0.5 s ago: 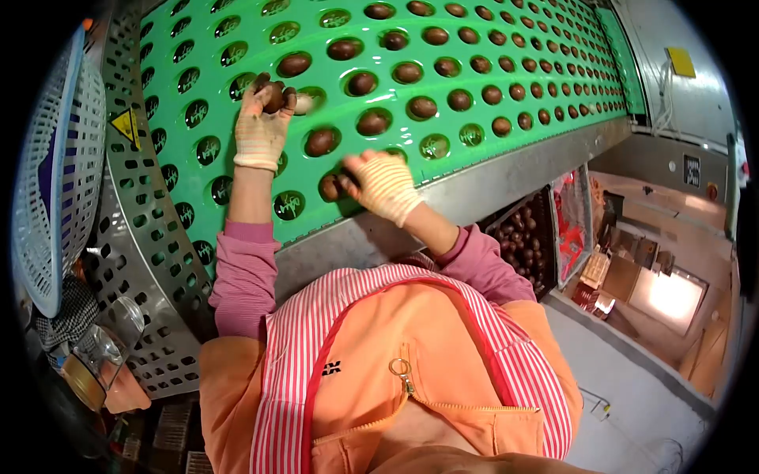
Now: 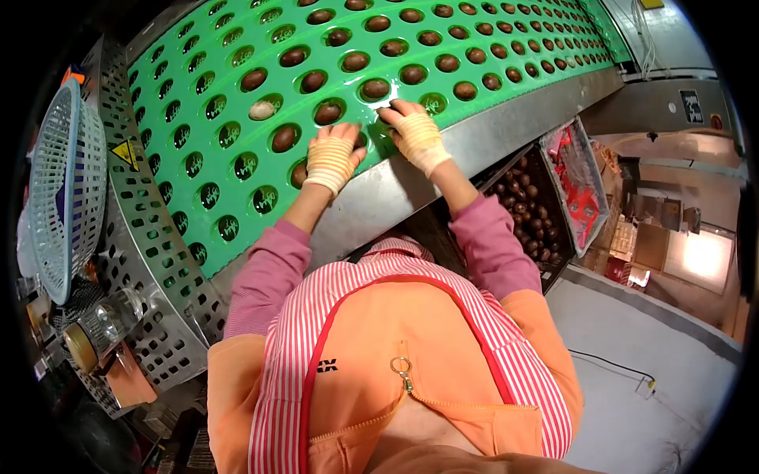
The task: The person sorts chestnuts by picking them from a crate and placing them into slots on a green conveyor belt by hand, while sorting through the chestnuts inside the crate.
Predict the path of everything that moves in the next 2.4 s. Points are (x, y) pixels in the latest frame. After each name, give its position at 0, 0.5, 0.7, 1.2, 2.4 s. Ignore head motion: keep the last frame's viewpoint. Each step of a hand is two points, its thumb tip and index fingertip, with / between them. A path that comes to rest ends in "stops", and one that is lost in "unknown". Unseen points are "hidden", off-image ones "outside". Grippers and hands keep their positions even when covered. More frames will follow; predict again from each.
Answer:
left hand: (361, 151)/(355, 122) (310, 176)/(308, 162) (300, 182)/(303, 161) (389, 188)/(384, 169) (508, 209)/(509, 192)
right hand: (392, 129)/(383, 117) (559, 187)/(561, 182) (523, 213)/(527, 205) (486, 212)/(492, 204) (526, 261)/(531, 247)

